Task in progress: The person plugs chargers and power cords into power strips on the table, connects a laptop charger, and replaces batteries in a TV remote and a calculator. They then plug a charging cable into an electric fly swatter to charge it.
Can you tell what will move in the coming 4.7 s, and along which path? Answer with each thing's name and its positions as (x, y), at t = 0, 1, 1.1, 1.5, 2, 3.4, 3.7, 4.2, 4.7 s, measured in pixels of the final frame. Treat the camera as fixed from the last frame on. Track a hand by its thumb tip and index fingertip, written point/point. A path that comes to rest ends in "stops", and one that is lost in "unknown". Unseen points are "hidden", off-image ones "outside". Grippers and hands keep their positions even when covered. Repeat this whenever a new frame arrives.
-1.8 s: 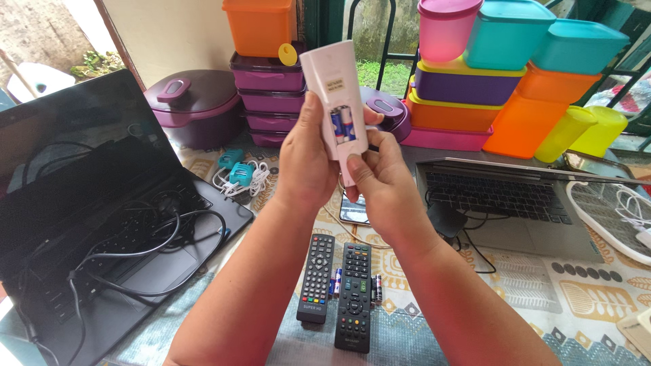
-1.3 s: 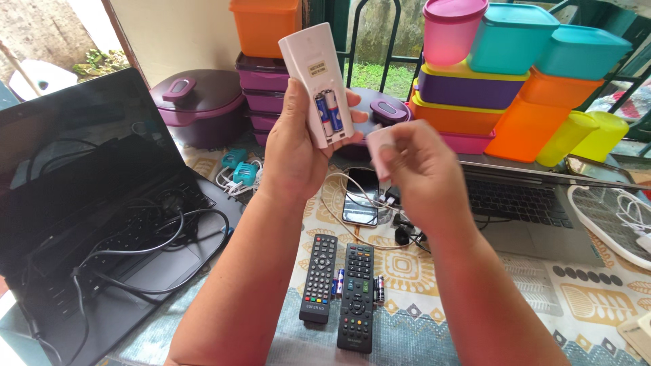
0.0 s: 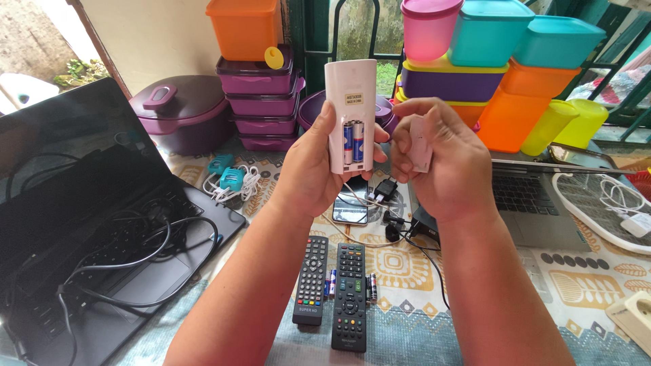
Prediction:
white LG remote control: (352, 115) (371, 122) (369, 123) (362, 122) (367, 137) (361, 126) (362, 130) (364, 136) (354, 129)
white battery cover: (419, 143) (407, 150) (406, 150) (401, 153) (432, 139) hidden hidden hidden hidden
blue and silver battery: (358, 142) (372, 151) (370, 150) (370, 151) (392, 149) hidden hidden hidden hidden
blue and silver battery: (348, 143) (365, 150) (363, 148) (357, 148) (358, 163) (355, 152) (358, 151) (357, 156) (347, 148)
left hand: (323, 103)/(371, 110) (351, 113)/(381, 118) (350, 114)/(379, 117) (339, 111)/(378, 119) (337, 114)/(388, 124) (339, 108)/(384, 126) (346, 113)/(379, 135) (352, 121)/(373, 153) (337, 109)/(368, 138)
right hand: (436, 111)/(400, 113) (380, 142)/(380, 136) (379, 142)/(381, 138) (377, 141)/(387, 134) (401, 132)/(401, 122) (357, 175)/(361, 162) (358, 179)/(361, 171) (347, 189)/(359, 180) (348, 182)/(345, 170)

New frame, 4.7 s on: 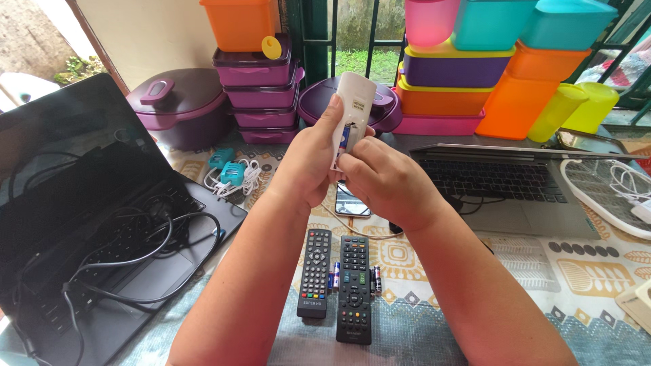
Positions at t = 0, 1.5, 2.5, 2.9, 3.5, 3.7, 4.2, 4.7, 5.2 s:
white LG remote control: (352, 119) (351, 113) (389, 138) (363, 127) (376, 126) (375, 128) (339, 129) (276, 190) (257, 259)
white battery cover: hidden (403, 142) (434, 129) (450, 125) (443, 125) (440, 125) (415, 139) hidden hidden
blue and silver battery: hidden hidden hidden (406, 130) (403, 139) (403, 142) (387, 153) (309, 204) (280, 273)
blue and silver battery: (345, 138) (381, 133) (405, 133) (414, 133) (412, 129) (412, 132) (400, 138) (327, 180) (301, 232)
left hand: (334, 97)/(367, 128) (328, 105)/(372, 103) (368, 136)/(398, 133) (369, 122)/(372, 121) (379, 153)/(375, 125) (378, 158)/(376, 128) (345, 153)/(333, 84) (280, 211)/(281, 166) (258, 273)/(248, 238)
right hand: (346, 173)/(343, 161) (366, 139)/(378, 123) (410, 123)/(399, 116) (427, 111)/(423, 110) (416, 119)/(411, 122) (410, 122)/(408, 123) (387, 137)/(381, 130) (313, 191)/(311, 192) (277, 257)/(283, 256)

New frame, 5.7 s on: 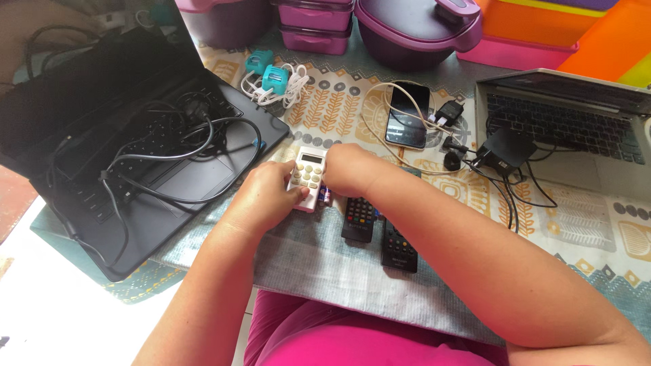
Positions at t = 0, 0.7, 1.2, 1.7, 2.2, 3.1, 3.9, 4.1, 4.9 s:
white LG remote control: (308, 178) (309, 178) (311, 177) (312, 178) (326, 173) stops
white battery cover: hidden (344, 183) (342, 189) (340, 200) (347, 196) (347, 196) hidden hidden hidden
left hand: (308, 193)/(298, 177) (311, 192)/(298, 159) (310, 190)/(298, 158) (312, 190)/(304, 164) (324, 197)/(310, 159) (333, 221)/(330, 147) (512, 183)/(525, 134) (522, 141)/(528, 102) (514, 133)/(514, 86)
right hand: (326, 179)/(333, 177) (345, 163)/(339, 159) (342, 169)/(343, 162) (340, 195)/(340, 178) (402, 182)/(402, 163) (435, 244)/(445, 176) outside (548, 167)/(559, 133) (511, 187)/(512, 140)

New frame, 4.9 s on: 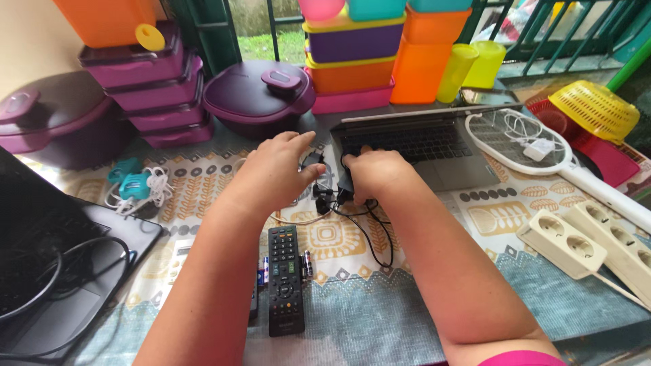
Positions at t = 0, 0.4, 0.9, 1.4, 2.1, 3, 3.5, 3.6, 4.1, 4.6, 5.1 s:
black laptop charger with cord: (348, 175) (351, 171) (371, 143) (389, 96) (331, 100) (265, 65) (237, 64) (218, 65) (120, 57) (256, 81) (411, 176)
left hand: (323, 170)/(310, 133) (319, 166)/(306, 129) (316, 152)/(310, 123) (316, 129)/(316, 124) (336, 122)/(329, 104) (258, 86)/(275, 70) (221, 74)/(240, 72) (202, 76)/(217, 66) (109, 55)/(112, 57) (262, 100)/(245, 99) (423, 186)/(404, 199)
right hand: (362, 207)/(351, 166) (359, 193)/(349, 160) (377, 157)/(363, 107) (423, 65)/(382, 68) (394, 72)/(354, 87) (316, 182)/(305, 167) (390, 140)/(380, 123) (412, 127)/(403, 105) (637, 96)/(633, 96) (481, 181)/(484, 160) (443, 234)/(440, 212)

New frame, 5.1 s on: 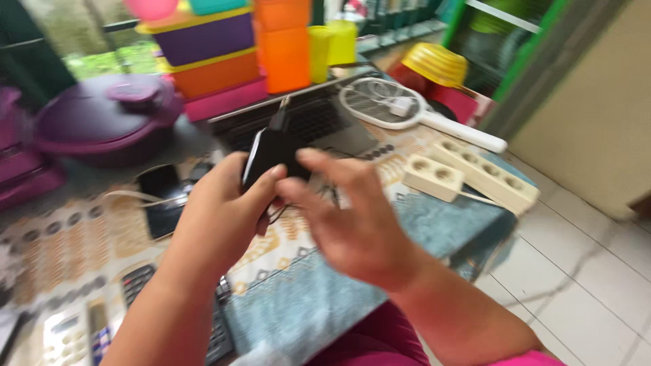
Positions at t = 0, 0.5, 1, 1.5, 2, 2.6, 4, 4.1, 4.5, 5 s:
black laptop charger with cord: (277, 163) (361, 183) (472, 123) (453, 132) (443, 138) (439, 140) (471, 153) (471, 154) stops
left hand: (281, 169)/(271, 187) (354, 229)/(350, 194) (337, 215)/(340, 204) (305, 198)/(308, 184) (290, 201)/(302, 187) (292, 204)/(297, 186) (286, 230)/(299, 212) (282, 230)/(295, 214) (276, 234)/(289, 216) (276, 233)/(289, 215)
right hand: (311, 208)/(291, 190) (339, 212)/(350, 167) (464, 127)/(479, 112) (441, 143)/(447, 123) (434, 147)/(441, 129) (431, 144)/(427, 121) (474, 155)/(476, 135) stops

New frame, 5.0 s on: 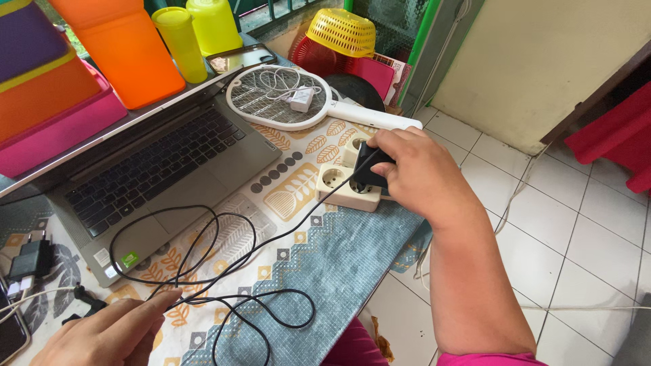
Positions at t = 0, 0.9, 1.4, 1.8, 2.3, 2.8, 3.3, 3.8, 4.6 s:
black laptop charger with cord: (373, 166) (376, 165) (373, 168) (365, 176) (365, 179) (317, 200) (292, 253) (313, 232) (284, 261)
left hand: (156, 327)/(171, 294) (152, 336)/(165, 294) (152, 334)/(163, 296) (151, 338)/(162, 295) (157, 325)/(172, 289) outside/(169, 324) outside/(74, 334) outside/(33, 339) (50, 320)/outside
right hand: (375, 167)/(375, 143) (384, 165)/(379, 138) (378, 169)/(376, 144) (371, 175)/(364, 153) (367, 185)/(366, 163) (333, 194)/(307, 153) (173, 321)/(168, 305) (163, 346)/(125, 309) (125, 322)/(100, 311)

